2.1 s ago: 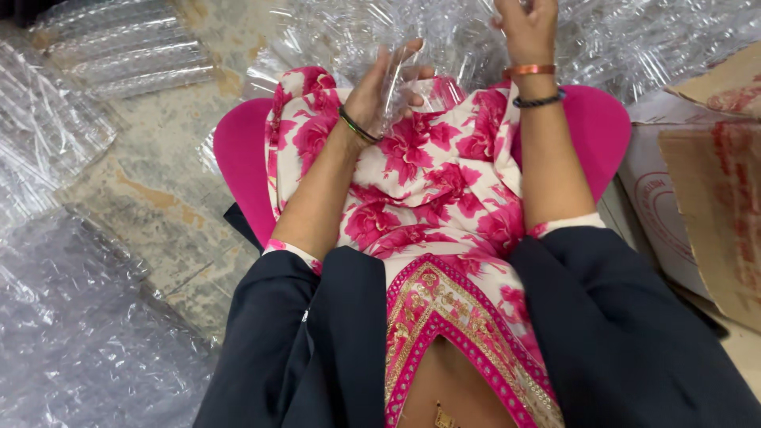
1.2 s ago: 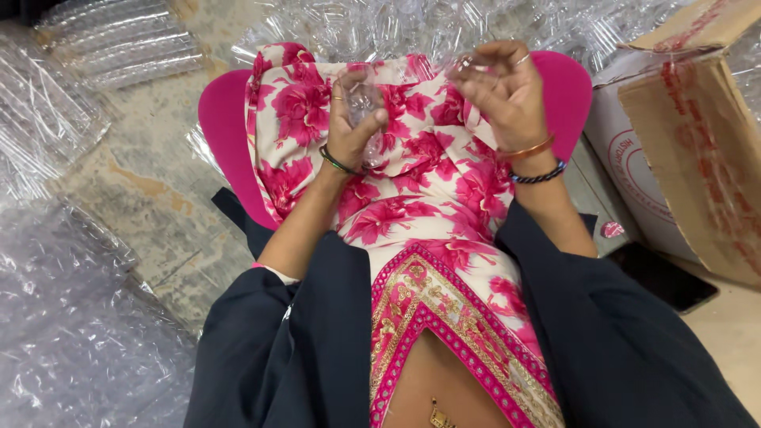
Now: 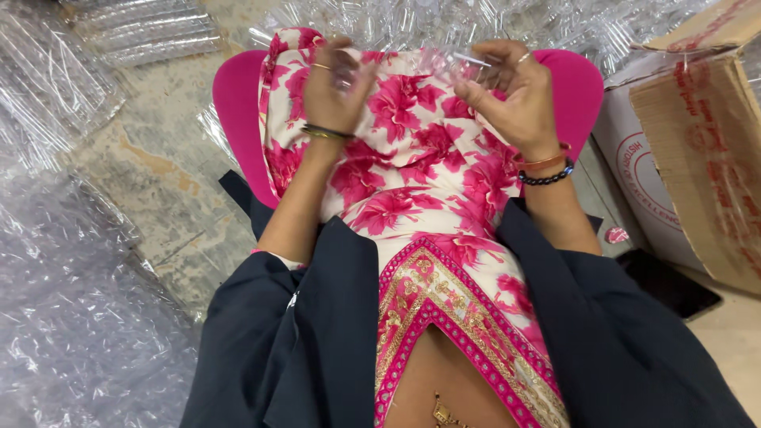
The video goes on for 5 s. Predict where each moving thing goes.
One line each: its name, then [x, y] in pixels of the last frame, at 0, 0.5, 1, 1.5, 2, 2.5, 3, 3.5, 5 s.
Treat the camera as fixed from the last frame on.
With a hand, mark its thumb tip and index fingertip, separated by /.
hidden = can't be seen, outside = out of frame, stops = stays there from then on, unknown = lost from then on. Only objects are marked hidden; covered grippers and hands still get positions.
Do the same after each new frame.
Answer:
stack of clear plastic cups: [347, 78] [391, 100] [420, 114] [395, 104] [390, 104] [424, 143] [417, 154] stops
clear plastic cup: [454, 67] [429, 93] [444, 112] [438, 73] [428, 78] hidden hidden hidden hidden
clear plastic cup: hidden hidden hidden hidden hidden hidden outside [432, 20] [421, 48]
left hand: [388, 73]/[363, 46] [406, 90]/[403, 50] [424, 135]/[411, 46] [411, 79]/[417, 47] [416, 98]/[416, 49] [432, 159]/[445, 118] [402, 68]/[400, 52] [410, 1]/outside [403, 27]/[416, 18]
right hand: [452, 93]/[467, 54] [453, 95]/[437, 84] [428, 132]/[425, 93] [430, 99]/[447, 61] [451, 90]/[443, 74] [438, 86]/[456, 38] outside [447, 32]/[449, 13] [435, 45]/[430, 39]

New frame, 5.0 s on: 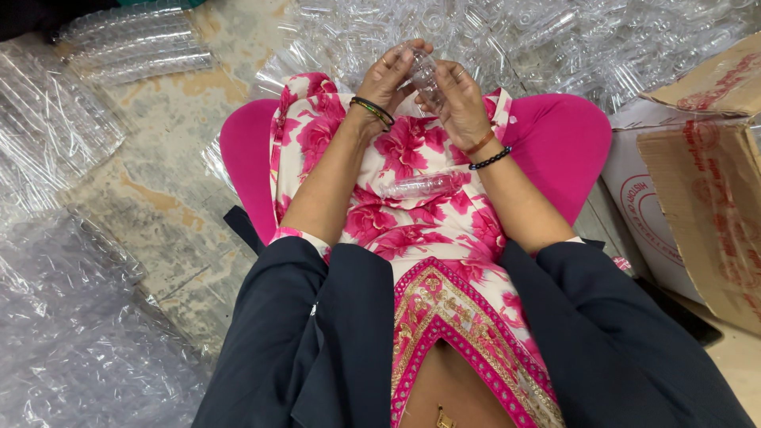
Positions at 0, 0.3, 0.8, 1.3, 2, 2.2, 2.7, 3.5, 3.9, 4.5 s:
stack of clear plastic cups: [424, 185] [424, 185] [424, 185] [426, 157] [450, 162] [431, 173] [431, 173] [441, 155] [431, 137] [446, 127]
clear plastic cup: [424, 76] [433, 78] [448, 75] [504, 133] hidden hidden hidden hidden hidden hidden
clear plastic cup: hidden hidden hidden hidden [471, 21] [474, 42] [436, 86] [479, 132] hidden hidden
left hand: [406, 56]/[419, 45] [413, 65]/[411, 53] [429, 108]/[417, 68] [428, 178]/[429, 137] [447, 167]/[450, 133] [427, 118]/[428, 99] [425, 77]/[432, 58] [426, 182]/[421, 139] [395, 169]/[383, 140] [407, 160]/[393, 123]
right hand: [439, 74]/[433, 65] [424, 94]/[446, 58] [446, 90]/[469, 58] [500, 143]/[508, 120] [453, 47]/[463, 16] [453, 51]/[466, 21] [455, 92]/[456, 73] [477, 144]/[481, 121] [489, 106]/[487, 103] [476, 113]/[528, 70]

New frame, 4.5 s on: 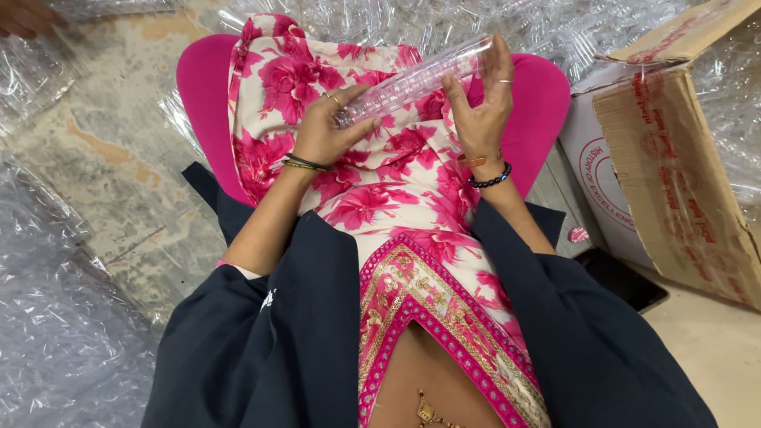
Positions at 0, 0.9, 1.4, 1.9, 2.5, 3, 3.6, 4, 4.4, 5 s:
stack of clear plastic cups: [414, 81] [431, 71] [408, 120] [406, 134] [395, 135] [432, 112] [428, 136] [435, 133] [400, 127] [400, 127]
clear plastic cup: hidden hidden hidden [389, 7] [409, 54] [526, 69] hidden hidden hidden hidden
left hand: [378, 124]/[364, 86] [392, 119]/[365, 55] [391, 144]/[388, 110] [402, 165]/[398, 122] [388, 40]/[402, 28] [422, 145]/[414, 98] [398, 164]/[419, 124] [410, 164]/[427, 120] [209, 69]/[199, 65] [230, 71]/[217, 67]
right hand: [445, 78]/[495, 37] [409, 106]/[507, 56] [425, 134]/[446, 92] [396, 10]/outside [416, 80]/[424, 36] [516, 62]/[524, 49] [474, 95]/[473, 89] [504, 85]/[500, 39] [517, 67]/[519, 40] [447, 62]/[448, 47]

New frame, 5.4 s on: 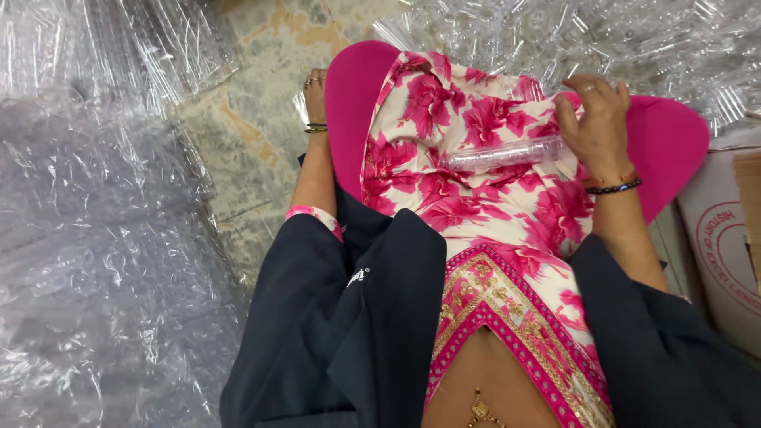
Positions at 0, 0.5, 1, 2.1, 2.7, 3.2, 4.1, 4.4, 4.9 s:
stack of clear plastic cups: [504, 156] [504, 156] [504, 156] [504, 156] [504, 156] [504, 156] [504, 156] [504, 156] [526, 115]
clear plastic bag: [303, 107] [404, 50] [508, 93] [491, 63] [509, 89] [535, 87] [552, 98] [446, 44] [446, 88]
left hand: [334, 59]/[323, 51] [481, 85]/[491, 67] [463, 151]/[457, 170] [448, 33]/[435, 47] [470, 108]/[456, 109] [463, 133]/[481, 122] [546, 170]/[576, 163] [413, 31]/[413, 10] [470, 153]/[464, 118]
right hand: [563, 101]/[566, 90] [506, 54]/[484, 43] [594, 73]/[598, 62] [553, 99]/[571, 87] [528, 116]/[534, 117] [621, 77]/[648, 73] [484, 79]/[507, 23] [557, 144]/[552, 118] [570, 110]/[598, 84]

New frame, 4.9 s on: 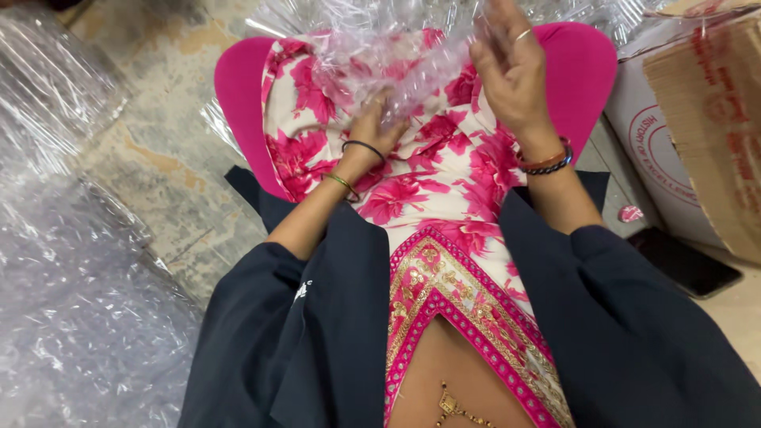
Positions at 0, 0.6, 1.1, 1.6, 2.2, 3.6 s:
stack of clear plastic cups: [434, 71] outside [456, 2] outside outside [423, 101]
clear plastic bag: [363, 59] outside outside outside outside [431, 123]
left hand: [406, 120]/[389, 85] [390, 6]/[380, 42] outside [426, 130]/[460, 114] [466, 68]/outside outside
right hand: [483, 52]/[503, 19] [437, 18]/outside [440, 96]/[457, 52] [411, 32]/outside outside unknown

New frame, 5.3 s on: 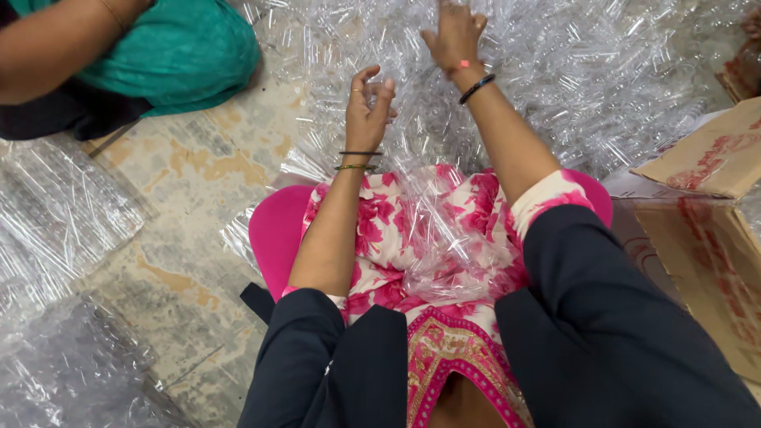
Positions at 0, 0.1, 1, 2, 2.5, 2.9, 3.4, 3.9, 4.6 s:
clear plastic cup: [376, 97] [374, 99] [374, 106] [397, 111] [375, 104] [408, 141] [407, 157] [408, 167] [414, 137]
clear plastic cup: hidden hidden hidden [445, 129] [483, 118] [475, 108] [509, 127] [477, 155] [519, 128]
left hand: [391, 85]/[376, 64] [397, 90]/[379, 65] [398, 101]/[379, 80] [415, 109]/[406, 83] [386, 97]/[376, 74] [428, 135]/[415, 113] [431, 160]/[412, 129] [441, 175]/[416, 135] [455, 152]/[430, 104]

